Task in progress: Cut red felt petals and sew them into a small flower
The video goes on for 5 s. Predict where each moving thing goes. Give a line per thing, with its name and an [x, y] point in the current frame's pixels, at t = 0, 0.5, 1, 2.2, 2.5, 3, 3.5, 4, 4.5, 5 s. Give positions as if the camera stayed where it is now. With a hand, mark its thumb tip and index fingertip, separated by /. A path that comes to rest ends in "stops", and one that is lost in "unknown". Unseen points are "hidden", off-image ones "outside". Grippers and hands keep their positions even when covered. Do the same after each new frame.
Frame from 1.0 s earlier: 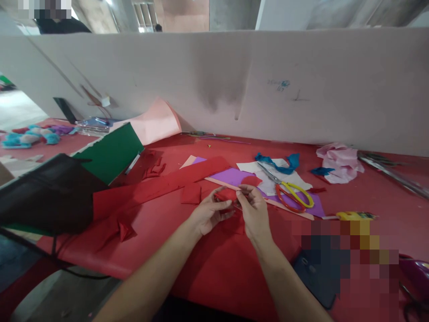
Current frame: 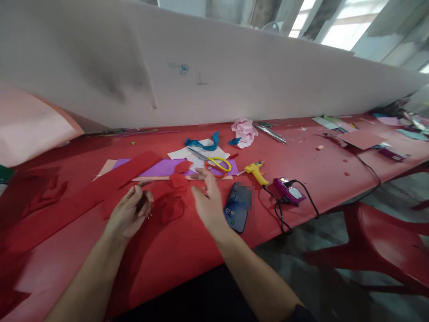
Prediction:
small metal clip wrapped in red felt: [147, 210] [184, 175] [175, 183] [178, 180] [181, 182] [180, 181] [182, 186] stops
left hand: [142, 187]/[150, 183] [186, 184]/[189, 178] [176, 183]/[181, 187] [179, 182]/[182, 188] [180, 185]/[183, 187] [180, 185]/[184, 185] [184, 189]/[186, 191] [183, 189]/[186, 190] [184, 189]/[187, 189] [183, 188]/[186, 186]
right hand: [198, 187]/[197, 170] [246, 193]/[238, 184] [197, 184]/[196, 174] [179, 180]/[177, 182] [179, 182]/[177, 184] [179, 185]/[177, 180] [180, 187]/[176, 180] [180, 188]/[175, 180] [180, 187]/[174, 182] [181, 188]/[180, 182]

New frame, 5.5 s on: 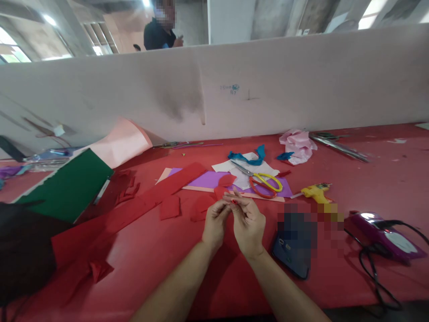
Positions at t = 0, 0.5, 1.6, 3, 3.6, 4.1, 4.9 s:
small metal clip wrapped in red felt: [233, 202] [233, 203] [231, 203] [230, 199] [235, 200] [238, 201] [226, 195]
left hand: [234, 205]/[237, 205] [234, 205]/[236, 205] [234, 205]/[237, 204] [235, 204]/[238, 205] [234, 203]/[237, 205] [236, 205]/[239, 207] [230, 202]/[231, 197]
right hand: [232, 202]/[229, 200] [232, 203]/[229, 201] [231, 203]/[228, 201] [232, 200]/[227, 195] [299, 226]/[288, 214] [303, 227]/[291, 213] [226, 199]/[224, 196]

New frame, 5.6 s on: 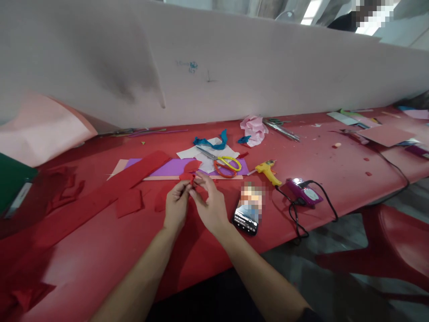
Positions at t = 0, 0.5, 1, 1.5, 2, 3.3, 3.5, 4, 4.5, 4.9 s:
small metal clip wrapped in red felt: [192, 182] [186, 178] [183, 175] [182, 173] [182, 174] [183, 173] [183, 172] [183, 172] [183, 174] [183, 178]
left hand: [192, 185]/[194, 183] [188, 185]/[190, 179] [186, 181]/[187, 178] [186, 181]/[187, 177] [185, 181]/[186, 177] [185, 180]/[187, 178] [184, 179]/[187, 177] [186, 179]/[190, 176] [185, 180]/[188, 177] [184, 182]/[186, 180]
right hand: [194, 190]/[196, 176] [178, 180]/[177, 178] [181, 177]/[180, 178] [180, 176]/[179, 178] [180, 177]/[178, 177] [180, 177]/[178, 176] [180, 176]/[180, 172] [182, 175]/[181, 174] [182, 177]/[178, 177] [177, 181]/[178, 172]

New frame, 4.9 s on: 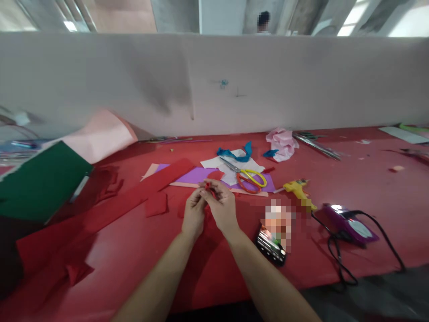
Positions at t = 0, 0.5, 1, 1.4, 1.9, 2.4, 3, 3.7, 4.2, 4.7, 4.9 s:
small metal clip wrapped in red felt: [207, 188] [207, 188] [206, 184] [208, 183] [209, 183] [207, 183] [205, 179] stops

